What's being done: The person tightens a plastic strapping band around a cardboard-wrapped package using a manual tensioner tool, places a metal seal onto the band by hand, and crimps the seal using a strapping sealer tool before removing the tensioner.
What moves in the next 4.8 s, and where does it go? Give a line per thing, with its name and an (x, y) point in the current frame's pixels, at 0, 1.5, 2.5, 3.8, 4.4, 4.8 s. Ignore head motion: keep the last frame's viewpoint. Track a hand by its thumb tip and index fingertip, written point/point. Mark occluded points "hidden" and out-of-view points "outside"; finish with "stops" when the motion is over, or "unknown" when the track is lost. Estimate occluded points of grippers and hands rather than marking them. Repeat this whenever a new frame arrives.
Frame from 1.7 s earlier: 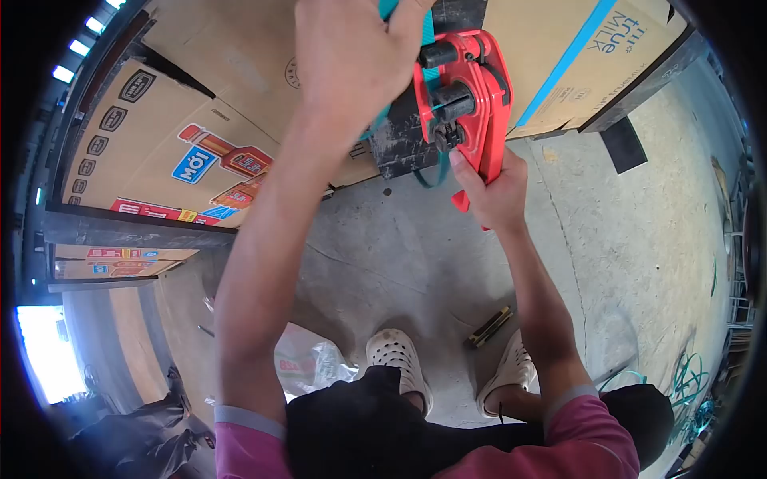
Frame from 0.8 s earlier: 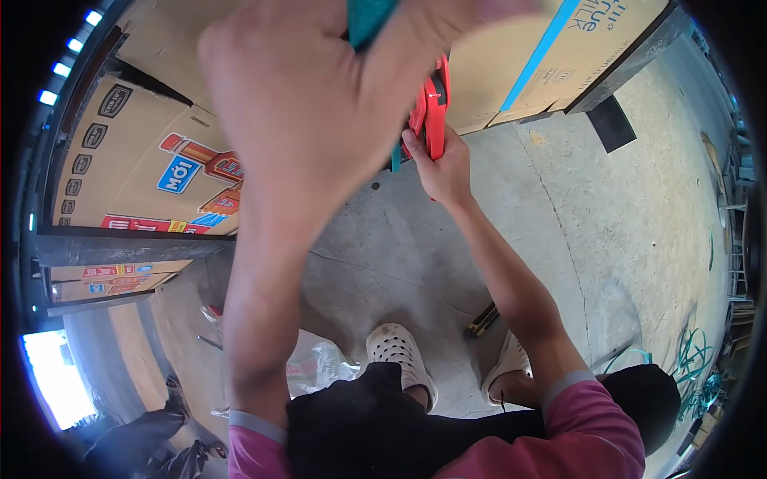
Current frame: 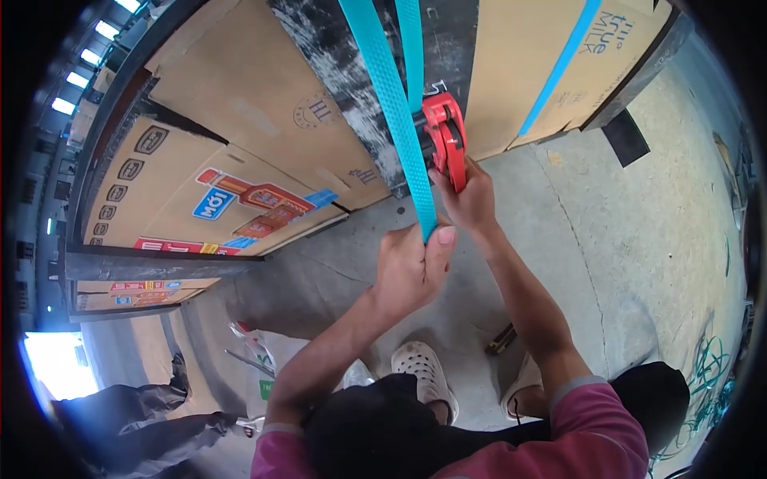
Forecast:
red strap tensioner: (443, 135) (439, 145) (442, 146) (451, 148) stops
teal plastic strapping band: (398, 120) (394, 116) (399, 118) (408, 156) (401, 166) (409, 155)
left hand: (444, 228)/(444, 249) (415, 181)/(419, 178) (404, 141)/(398, 135) (403, 133)/(397, 131) (404, 141)/(397, 124) (406, 141)/(406, 122)
right hand: (434, 172)/(441, 154) (436, 179)/(446, 156) (435, 177)/(443, 167) (435, 185)/(447, 182) (439, 190)/(465, 202) (439, 190)/(461, 201)

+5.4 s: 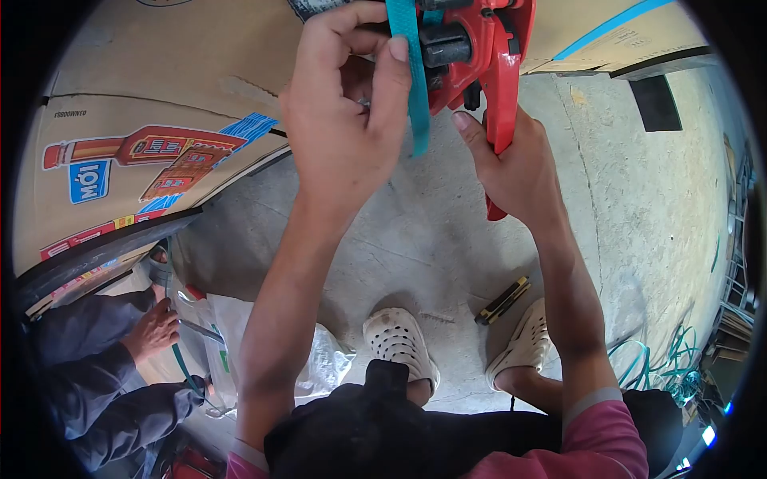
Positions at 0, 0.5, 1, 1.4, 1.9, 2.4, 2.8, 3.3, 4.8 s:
red strap tensioner: (484, 55) (483, 52) (478, 56) (483, 60) (480, 62) (477, 61) (479, 59) (476, 49) (471, 101)
teal plastic strapping band: (410, 48) (410, 48) (415, 27) (412, 17) (420, 18) (418, 31) (429, 35) (440, 6) hidden
left hand: (401, 35)/(383, 11) (405, 36)/(382, 14) (396, 45)/(379, 19) (399, 37)/(383, 14) (400, 29)/(394, 21) (394, 54)/(397, 12) (402, 65)/(411, 37) (453, 129)/(402, 46) unknown
right hand: (455, 115)/(483, 128) (485, 128)/(507, 89) (508, 96)/(510, 35) (501, 98)/(501, 33) (495, 102)/(498, 36) (501, 96)/(499, 36) (506, 92)/(506, 39) (495, 109)/(493, 37) (480, 119)/(475, 53)

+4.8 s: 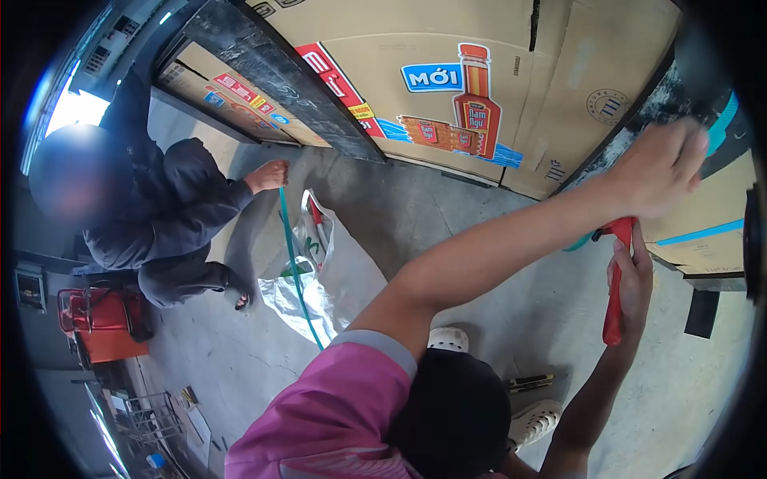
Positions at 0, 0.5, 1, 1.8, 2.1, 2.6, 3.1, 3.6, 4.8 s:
red strap tensioner: (618, 234) (620, 226) (618, 219) (625, 220) (629, 222) (625, 221) (623, 218) (622, 216) (607, 214)
teal plastic strapping band: (721, 126) hidden (691, 155) (691, 155) (696, 101) (692, 132) (642, 142) (654, 161) (628, 159)
right hand: (620, 241)/(630, 215) (618, 241)/(632, 213) (619, 240)/(628, 212) (616, 246)/(628, 216) (618, 247)/(626, 222) (619, 245)/(636, 222) (619, 239)/(645, 217) (614, 240)/(630, 211) (593, 240)/(628, 224)

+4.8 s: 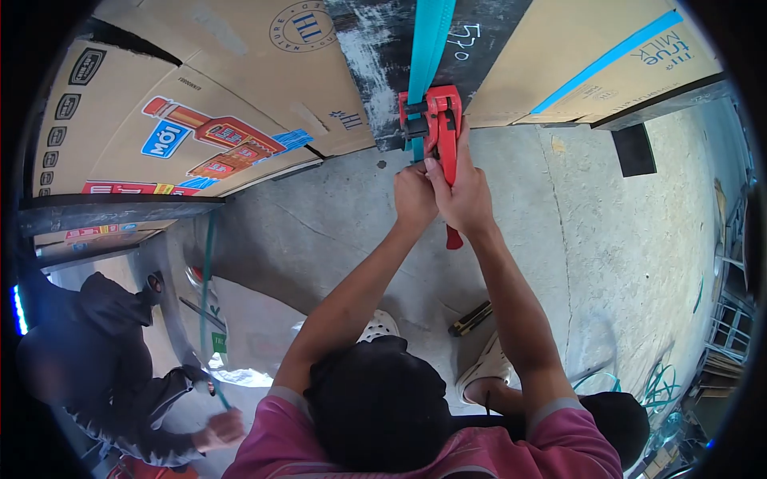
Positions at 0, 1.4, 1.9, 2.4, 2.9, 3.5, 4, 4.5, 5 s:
red strap tensioner: (439, 122) (440, 121) (434, 126) (435, 129) (433, 138) (438, 137) (441, 130) (442, 127) (448, 119)
teal plastic strapping band: (427, 50) (380, 50) stops
left hand: (444, 166)/(440, 173) (436, 158)/(434, 147) (438, 157)/(438, 145) (433, 149)/(433, 142) (430, 162)/(423, 153) (428, 166)/(422, 166) (428, 163)/(425, 162) (438, 159)/(436, 154) (432, 156)/(432, 147)
right hand: (430, 162)/(468, 119) (452, 159)/(452, 152) (461, 202)/(442, 217) (456, 202)/(441, 221) (452, 201)/(439, 216) (460, 211)/(452, 218) (443, 192)/(442, 189) (447, 201)/(450, 185) (446, 191)/(442, 183)

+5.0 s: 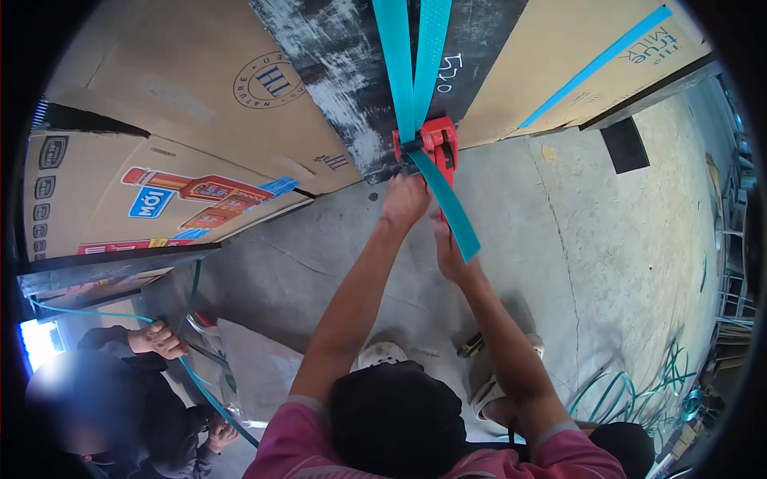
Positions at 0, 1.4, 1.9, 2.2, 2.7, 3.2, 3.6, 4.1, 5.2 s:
red strap tensioner: (436, 146) (431, 152) (439, 219) (439, 219) (434, 182) (433, 168) (439, 172) (428, 156) (431, 147)
teal plastic strapping band: (400, 72) (400, 72) (393, 39) (389, 47) (387, 52) (404, 56) (380, 53) (384, 75) (403, 98)
left hand: (424, 184)/(422, 174) (428, 182)/(415, 184) (348, 134)/(351, 118) (392, 95)/(386, 85) (404, 73)/(390, 79) (418, 66)/(401, 66) (421, 69)/(399, 64) (418, 76)/(384, 80) (415, 72)/(387, 92)
right hand: (441, 222)/(437, 213) (491, 165)/(498, 143) (409, 80)/(410, 68) (413, 75)/(403, 70) (397, 152)/(421, 128) (406, 141)/(428, 132) (397, 142)/(422, 131) (450, 203)/(437, 207) (453, 197)/(434, 217)

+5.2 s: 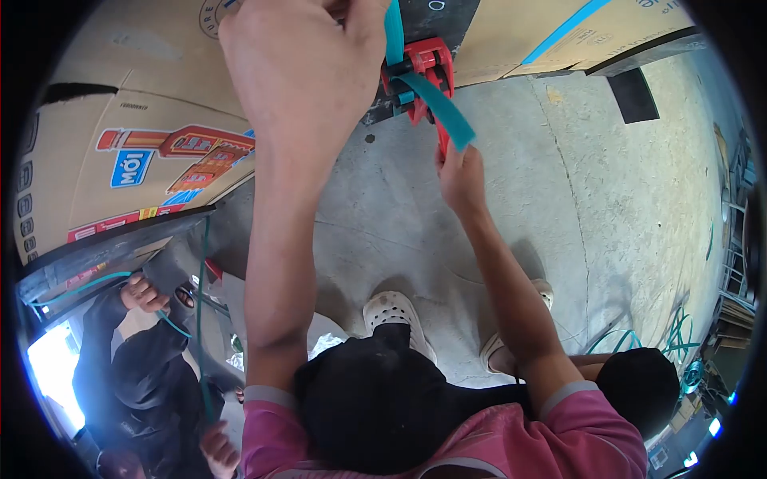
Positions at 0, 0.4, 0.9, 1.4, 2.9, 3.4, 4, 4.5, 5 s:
teal plastic strapping band: (394, 36) (393, 35) (390, 34) (388, 41) (393, 52) (435, 77) (396, 31) outside outside
right hand: (455, 131)/(434, 154) (455, 141)/(438, 171) (470, 166)/(464, 216) (449, 146)/(432, 169) (461, 160)/(447, 198) (452, 146)/(429, 165) (455, 149)/(437, 178) (390, 40)/(411, 13) (376, 58)/(389, 51)

